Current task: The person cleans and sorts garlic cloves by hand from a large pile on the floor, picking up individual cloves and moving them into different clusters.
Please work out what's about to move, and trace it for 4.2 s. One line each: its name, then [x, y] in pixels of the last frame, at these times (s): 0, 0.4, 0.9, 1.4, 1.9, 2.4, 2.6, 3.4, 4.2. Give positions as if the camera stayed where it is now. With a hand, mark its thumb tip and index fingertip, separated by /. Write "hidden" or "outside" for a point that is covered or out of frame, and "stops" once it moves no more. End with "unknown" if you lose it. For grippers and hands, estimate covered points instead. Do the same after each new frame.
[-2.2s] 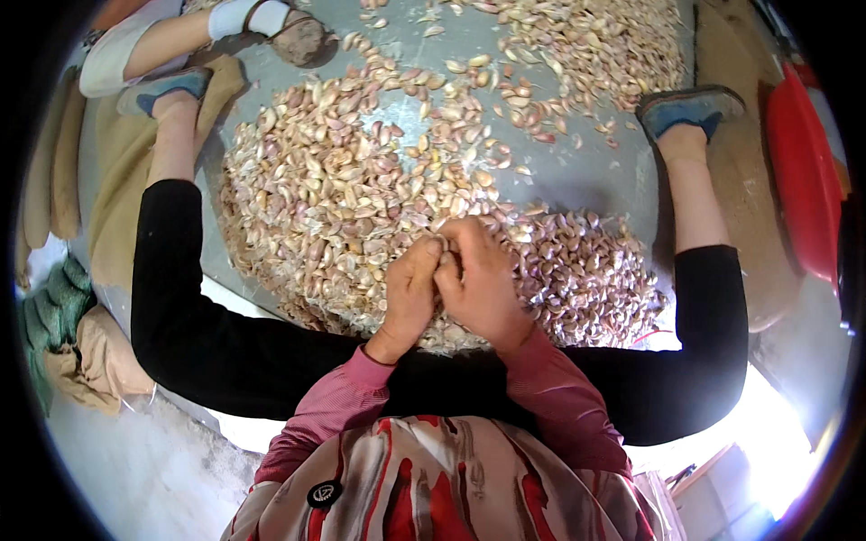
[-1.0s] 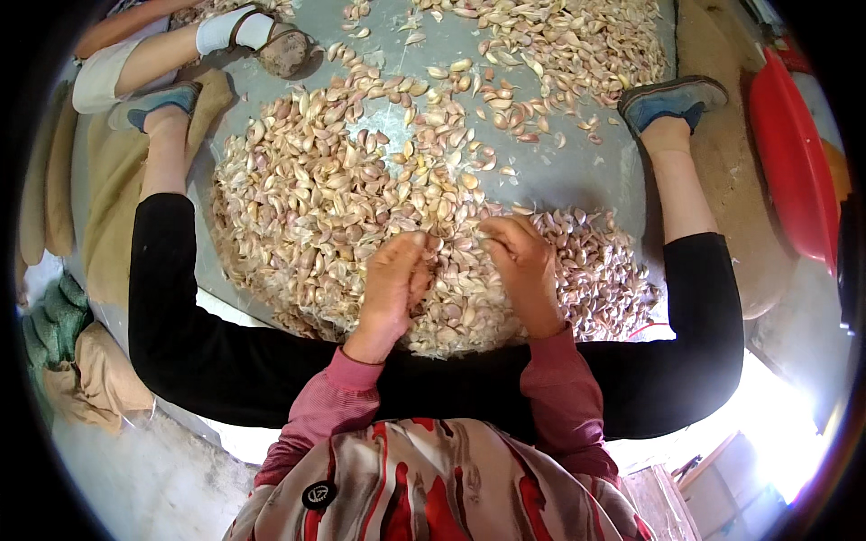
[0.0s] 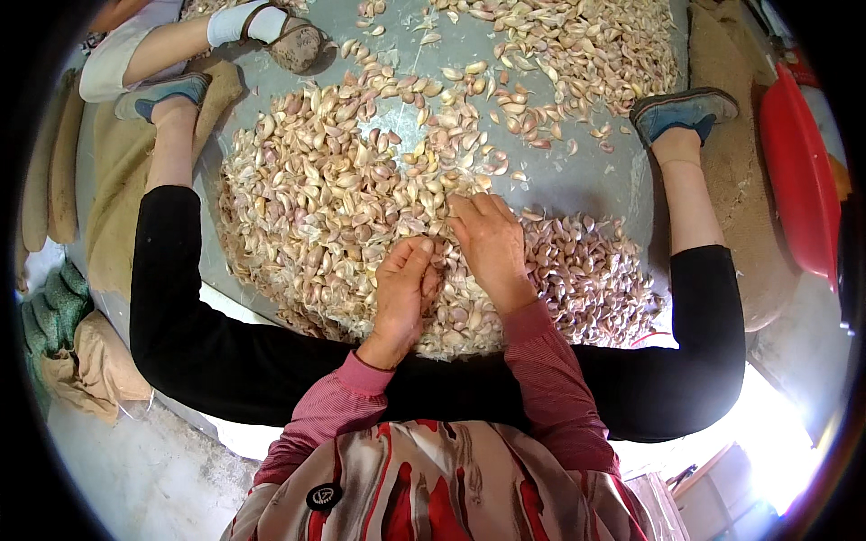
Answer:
left hand: [425, 241]/[439, 251] [433, 240]/[443, 240] [489, 303]/[495, 298] [504, 362]/[512, 351] [496, 361]/[508, 338] [515, 353]/[516, 345] [515, 348]/[516, 342] [515, 331]/[516, 322] [512, 330]/[515, 319]
right hand: [455, 220]/[456, 201] [473, 220]/[458, 223] [454, 177]/[452, 161] [486, 239]/[498, 198] [400, 253]/[397, 236] [389, 144]/[382, 131] [403, 126]/[399, 118] [380, 136]/[371, 112] [466, 168]/[459, 148]

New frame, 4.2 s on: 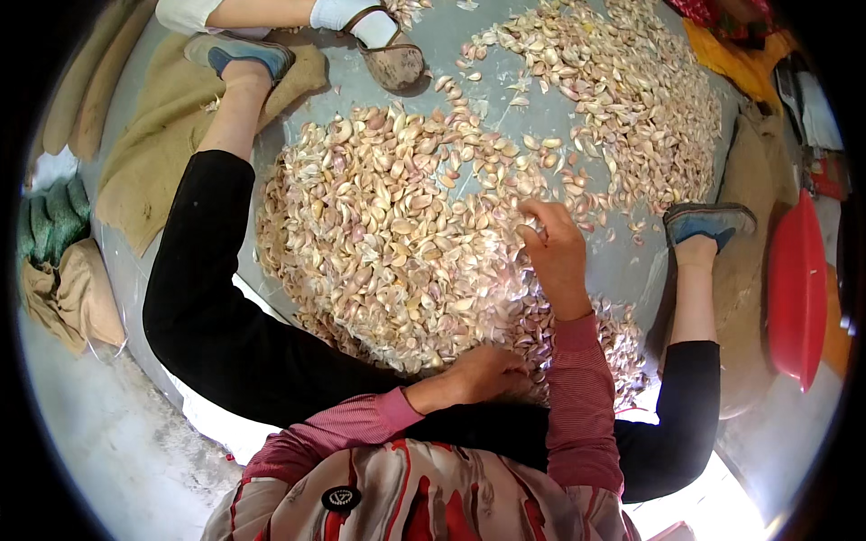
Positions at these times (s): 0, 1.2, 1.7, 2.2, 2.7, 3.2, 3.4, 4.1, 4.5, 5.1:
pale garlic clove: hidden hidden hidden [469, 257] [481, 262] [461, 270] [449, 275] hidden hidden hidden
left hand: [519, 382]/[523, 373] [516, 374]/[518, 365] [513, 345]/[516, 339] [467, 264]/[470, 276] [460, 255]/[478, 283] [446, 254]/[455, 281] [435, 255]/[444, 281] [444, 259]/[456, 286] [465, 282]/[472, 316] [474, 281]/[477, 310]
right hand: [520, 231]/[519, 211] [485, 239]/[482, 227] [467, 222]/[466, 213] [478, 256]/[473, 243] [488, 265]/[478, 257] [470, 272]/[473, 273] [457, 284]/[463, 282] [434, 209]/[452, 164] [447, 139]/[456, 106] [489, 72]/[485, 52]

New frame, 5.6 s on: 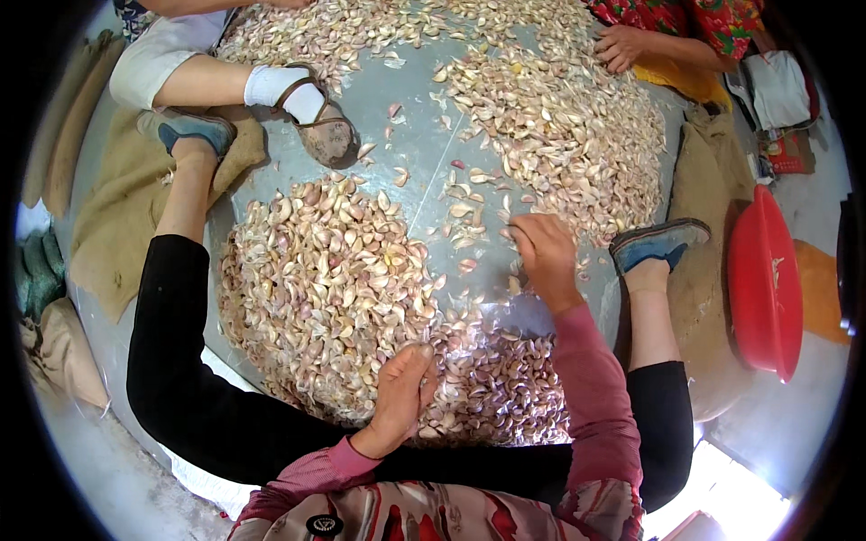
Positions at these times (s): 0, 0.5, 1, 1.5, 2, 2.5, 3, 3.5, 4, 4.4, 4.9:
pale garlic clove: hidden [446, 216] [422, 325] [442, 353] [438, 350] hidden hidden hidden hidden hidden hidden
left hand: [424, 349]/[426, 378] [406, 322]/[414, 335] [423, 339]/[416, 320] [443, 363]/[434, 349] [424, 346]/[425, 358] [348, 310]/[370, 334] [400, 326]/[414, 340] [411, 326]/[420, 341] [409, 312]/[417, 300] [411, 323]/[421, 328] [400, 321]/[405, 331]
right hand: [511, 234]/[511, 219] [447, 226]/[446, 215] [433, 332]/[429, 316] [444, 355]/[438, 344] [435, 362]/[438, 353] [498, 304]/[508, 290] [536, 242]/[537, 227] [480, 191]/[471, 176] [450, 285]/[442, 289] [436, 337]/[441, 339] [539, 335]/[545, 330]

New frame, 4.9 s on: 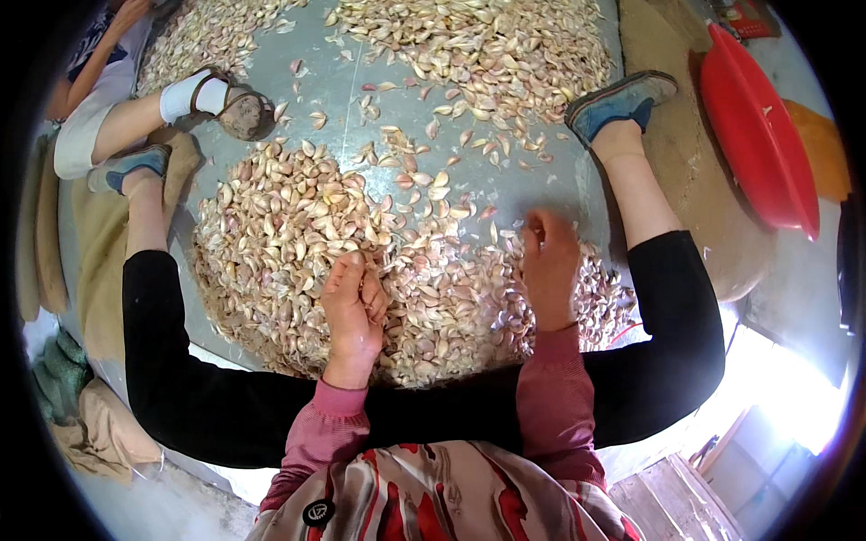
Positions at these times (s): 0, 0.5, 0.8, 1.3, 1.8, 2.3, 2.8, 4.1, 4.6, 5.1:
pale garlic clove: hidden hidden hidden hidden hidden [373, 231] [374, 253] [373, 271] [407, 285] hidden
left hand: [357, 254]/[366, 263] [371, 257]/[376, 266] [400, 262]/[408, 274] [389, 256]/[391, 268] [379, 268]/[384, 267] [366, 272]/[372, 269] [375, 269]/[366, 251] [354, 265]/[376, 283] [375, 265]/[387, 287] [340, 256]/[356, 277]
right hand: [519, 232]/[523, 226] [497, 232]/[503, 227] [440, 246]/[439, 239] [434, 187]/[426, 165] [424, 209]/[416, 199] [378, 245]/[370, 221] [388, 259]/[372, 242] [384, 275]/[382, 264] [392, 259]/[386, 259] [404, 188]/[403, 171]

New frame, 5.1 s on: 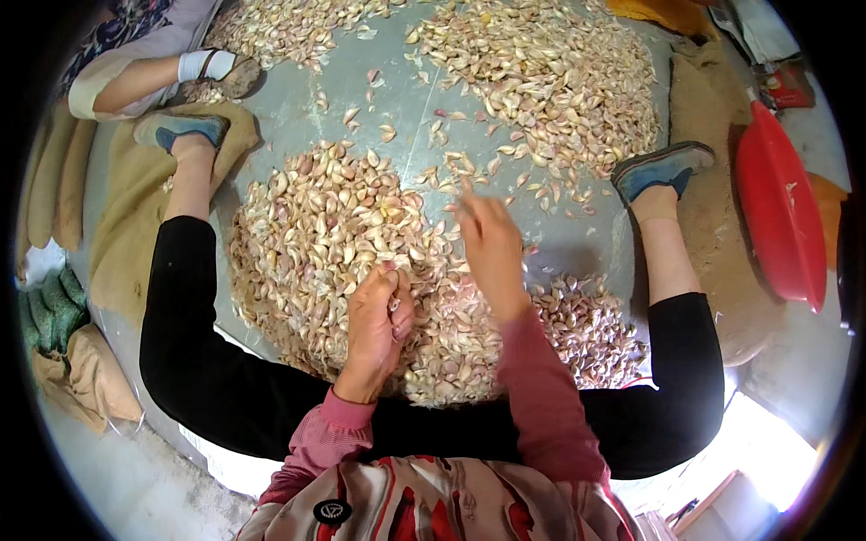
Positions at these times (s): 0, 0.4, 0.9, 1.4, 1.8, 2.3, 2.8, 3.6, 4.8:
left hand: [390, 269]/[401, 292] [419, 280]/[431, 292] [416, 277]/[426, 307] [430, 284]/[435, 308] [423, 283]/[429, 308] [435, 290]/[441, 311] [445, 297]/[450, 318] [451, 296]/[459, 318] [455, 253]/[469, 255]
right hand: [457, 217]/[459, 200] [456, 188]/[451, 178] [527, 159]/[525, 144] [525, 63]/[564, 43] [521, 60]/[555, 39] [584, 66]/[622, 71] [629, 91]/[652, 95] [461, 268]/[472, 235] [514, 176]/[515, 166]

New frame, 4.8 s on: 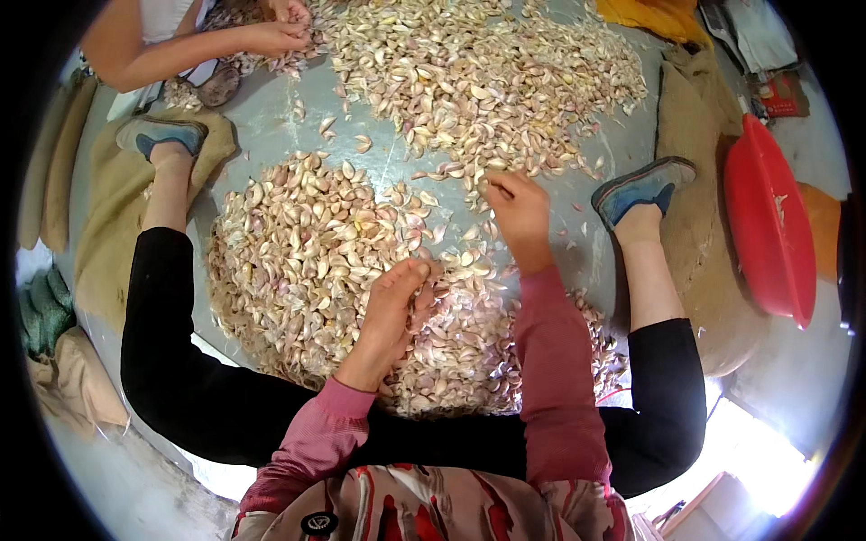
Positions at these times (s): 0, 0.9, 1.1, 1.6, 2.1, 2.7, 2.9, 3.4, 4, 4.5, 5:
left hand: [424, 269]/[439, 271] [410, 274]/[422, 288] [412, 274]/[426, 284] [411, 275]/[425, 283] [410, 273]/[425, 282] [408, 272]/[414, 272] [410, 273]/[419, 269] [435, 276]/[438, 275] [362, 288]/[382, 300] [403, 296]/[405, 286] [401, 296]/[407, 294]
right hand: [487, 189]/[489, 178] [493, 169]/[496, 156] [498, 173]/[497, 159] [497, 193]/[506, 169] [471, 203]/[476, 194] [438, 279]/[435, 270] [481, 209]/[479, 198] [442, 262]/[436, 252] [397, 255]/[397, 235] [417, 279]/[412, 273] [423, 300]/[417, 282]

